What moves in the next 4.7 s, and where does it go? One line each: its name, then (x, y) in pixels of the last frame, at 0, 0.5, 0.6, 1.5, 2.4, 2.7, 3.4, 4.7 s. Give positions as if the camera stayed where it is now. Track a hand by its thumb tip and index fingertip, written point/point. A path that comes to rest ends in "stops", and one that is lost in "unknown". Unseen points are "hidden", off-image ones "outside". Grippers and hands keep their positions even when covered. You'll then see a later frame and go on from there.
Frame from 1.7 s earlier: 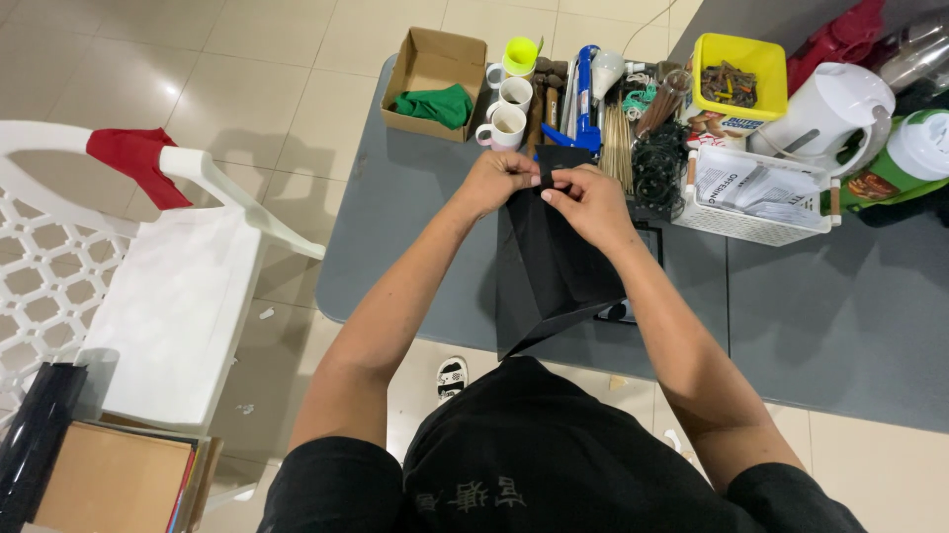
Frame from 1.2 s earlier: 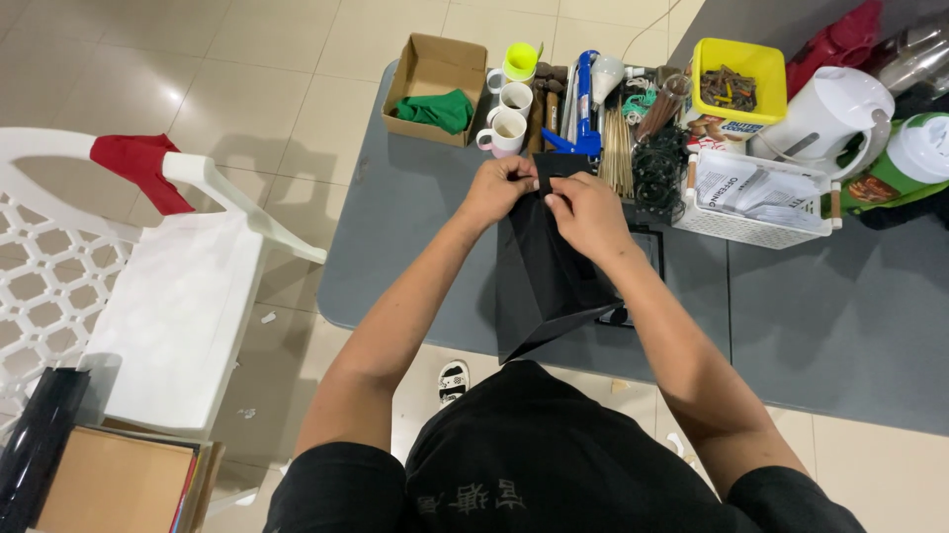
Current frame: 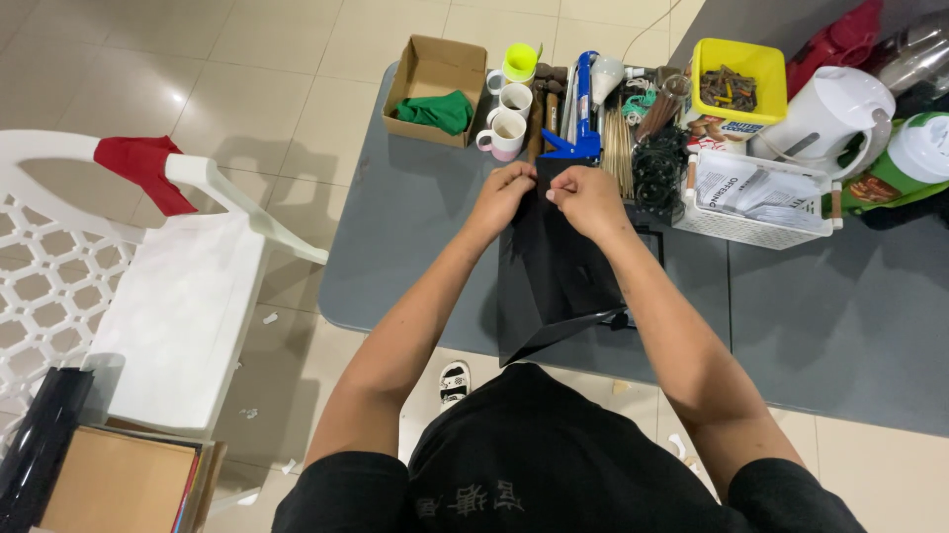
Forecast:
black plastic folding box: (558, 262) (554, 268) (552, 268) (547, 247) (532, 234) (533, 226) (536, 217) (532, 197)
left hand: (531, 180)/(532, 179) (537, 188)/(523, 187) (537, 189)/(524, 188) (499, 183)/(490, 163) (513, 219)/(504, 222) (511, 256)/(522, 233) (524, 258)/(529, 236) (529, 238)/(517, 224)
right hand: (549, 195)/(555, 188) (550, 191)/(550, 187) (550, 193)/(552, 188) (571, 220)/(580, 189) (560, 229)/(564, 196) (570, 221)/(574, 199) (565, 239)/(562, 234) (544, 238)/(539, 217)

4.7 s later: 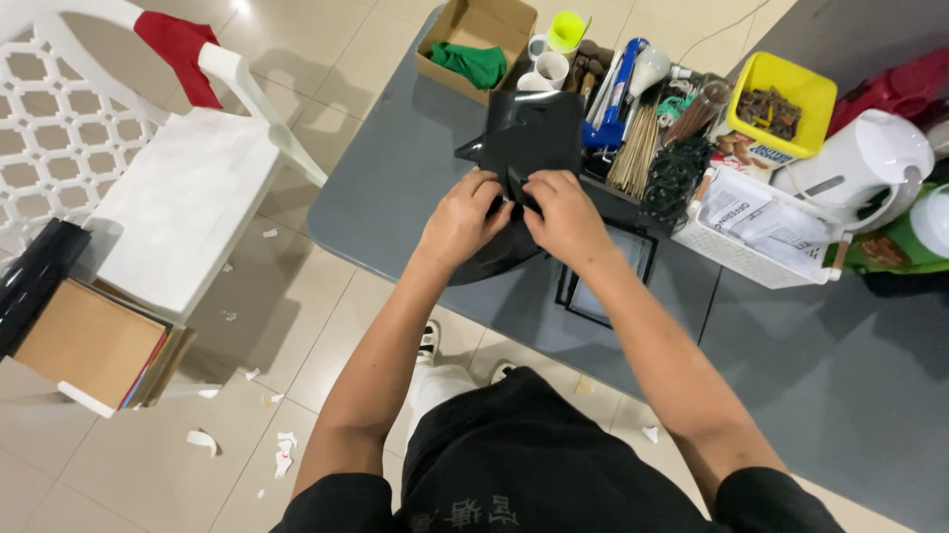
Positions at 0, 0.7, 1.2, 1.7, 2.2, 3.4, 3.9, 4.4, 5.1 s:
black plastic folding box: (522, 166) (551, 169) (549, 168) (550, 167) (563, 172) (551, 180) (544, 192) stops
left hand: (509, 206)/(499, 190) (514, 207)/(526, 208) (531, 193)/(533, 199) (512, 182)/(516, 190) (511, 182)/(513, 195) (506, 197)/(502, 210) (500, 205)/(494, 215) (491, 210)/(493, 211) (487, 213)/(485, 219)
right hand: (527, 212)/(526, 189) (540, 211)/(543, 196) (539, 212)/(539, 196) (530, 211)/(531, 187) (534, 200)/(526, 192) (521, 199)/(519, 181) (518, 210)/(518, 202) stops

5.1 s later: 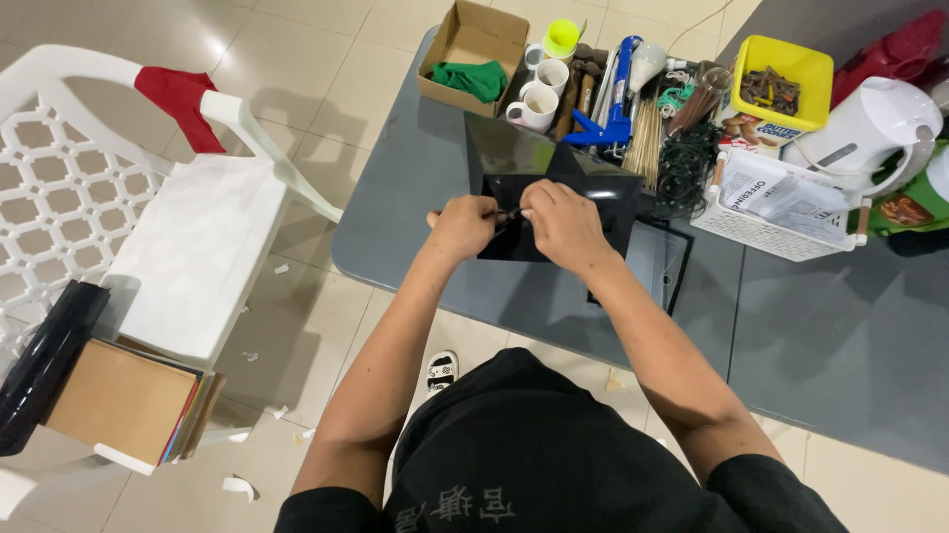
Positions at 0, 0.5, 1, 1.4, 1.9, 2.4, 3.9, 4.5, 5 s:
black plastic folding box: (553, 192) (564, 210) (561, 212) (561, 213) (565, 212) (567, 211) (535, 219) (542, 206) (543, 180)
left hand: (497, 218)/(495, 223) (500, 223)/(499, 233) (506, 217)/(499, 233) (508, 217)/(501, 229) (511, 215)/(500, 228) (521, 211)/(500, 234) (488, 183)/(442, 114) (508, 197)/(504, 145) (484, 157)/(478, 134)
right hand: (528, 211)/(531, 206) (529, 214)/(530, 210) (525, 221)/(525, 214) (527, 217)/(527, 210) (533, 209)/(533, 202) (535, 207)/(530, 201) (579, 203)/(595, 176) (561, 232)/(585, 166) (600, 205)/(632, 140)

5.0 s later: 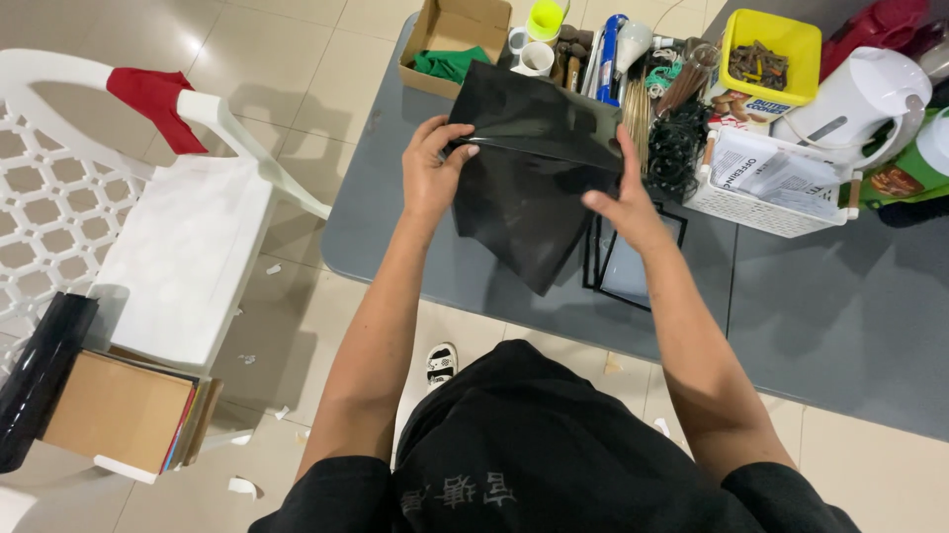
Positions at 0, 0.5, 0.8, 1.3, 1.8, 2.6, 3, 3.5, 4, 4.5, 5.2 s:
black plastic folding box: (534, 170) (533, 162) (530, 158) (537, 179) (527, 199) (540, 163) (537, 168) (540, 179) (529, 198) (527, 192) (509, 179)
left hand: (473, 150)/(466, 127) (472, 142)/(418, 110) (469, 147)/(443, 127) (453, 131)/(440, 125) (443, 123)/(433, 120) (470, 155)/(450, 120) (471, 181)/(452, 152) (482, 190)/(457, 178) (488, 190)/(452, 138) (492, 181)/(459, 194) (493, 236)/(453, 198)
right hand: (593, 194)/(622, 126) (586, 171)/(619, 127) (583, 172)/(621, 119) (589, 200)/(655, 98) (584, 202)/(640, 111) (580, 204)/(630, 123) (574, 209)/(623, 153) (592, 198)/(614, 171) (578, 225)/(613, 172) (584, 227)/(604, 188) (564, 221)/(564, 233)

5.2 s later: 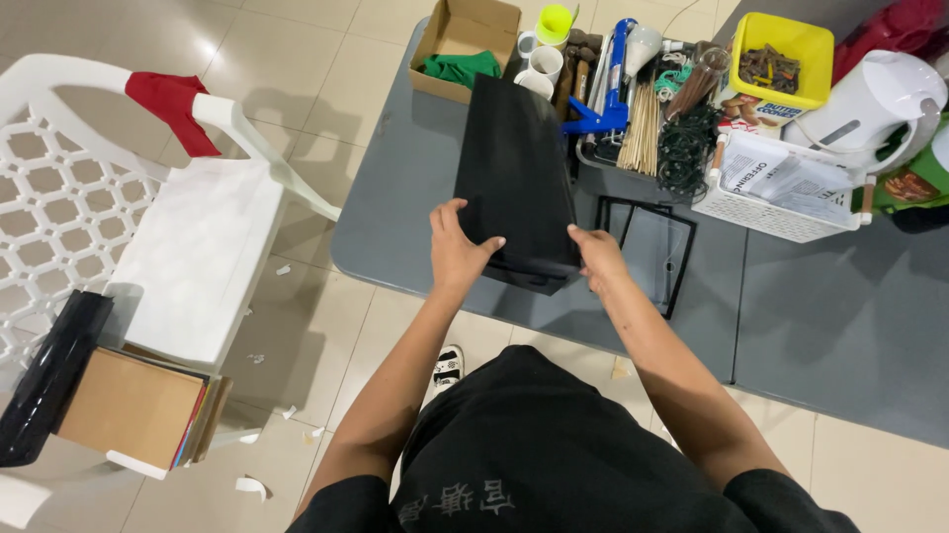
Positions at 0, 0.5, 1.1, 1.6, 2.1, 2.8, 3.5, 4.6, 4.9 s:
black plastic folding box: (517, 184) (507, 159) (538, 197) (526, 188) (538, 192) (537, 198) (532, 189) (581, 182) (568, 147)
clear door panel with black frame: (652, 258) (652, 258) (652, 258) (652, 258) (652, 258) (652, 258) (652, 258) (685, 223) (704, 202)
left hand: (501, 241)/(461, 203) (488, 235)/(450, 207) (457, 255)/(466, 237) (478, 174)/(485, 147) (482, 152)/(479, 133) (506, 156)/(508, 149) (575, 186)/(574, 163) (572, 171)/(582, 157) (523, 179)/(518, 160)
right hand: (572, 225)/(573, 237) (581, 228)/(586, 225) (619, 208)/(606, 234) (572, 174)/(581, 132) (596, 222)/(604, 166) (586, 223)/(583, 196) (606, 240)/(622, 235) (674, 249)/(681, 237) (675, 214)/(686, 216)

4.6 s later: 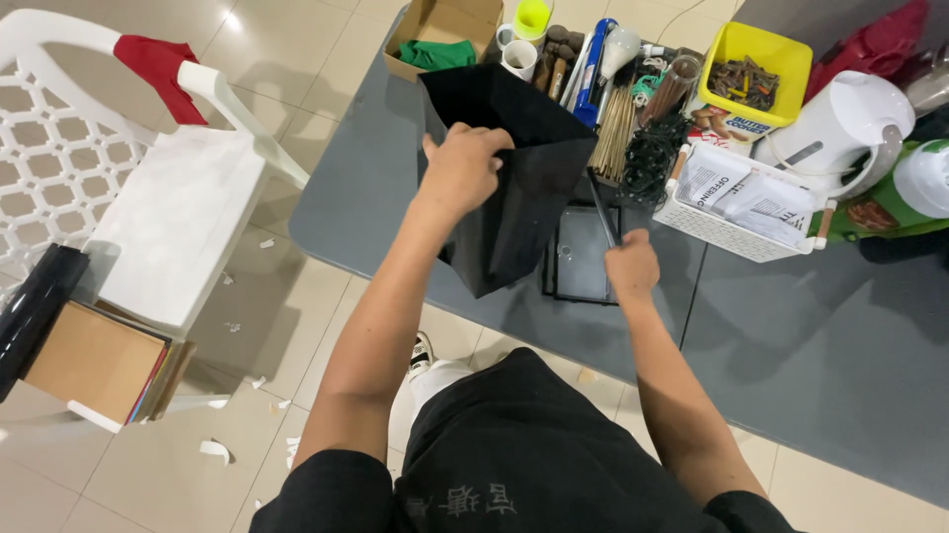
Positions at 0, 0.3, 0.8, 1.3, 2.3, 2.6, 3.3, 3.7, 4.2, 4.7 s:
black plastic folding box: (504, 175) (494, 139) (465, 195) (438, 214) (428, 231) (431, 218) (451, 219) (431, 215) (449, 232) (450, 232)
clear door panel with black frame: (605, 222) (612, 202) (571, 154) (497, 178) (476, 144) (454, 147) (445, 149) (448, 151) (444, 171) (439, 176)
left hand: (495, 163)/(505, 150) (449, 169)/(443, 149) (456, 286)/(457, 266) (446, 296)/(434, 279) (426, 144)/(428, 149) (443, 147)/(441, 137) (419, 134)/(435, 127) (399, 125)/(401, 89) (405, 127)/(417, 111) (410, 139)/(418, 108)
right hand: (621, 249)/(630, 238) (618, 214)/(632, 217) (594, 178)/(606, 177) (533, 190)/(546, 172) (531, 142)/(525, 132) (516, 140)/(524, 115) (506, 135)/(508, 118) (498, 135)/(499, 122) (485, 143)/(488, 125) (483, 154)/(484, 137)

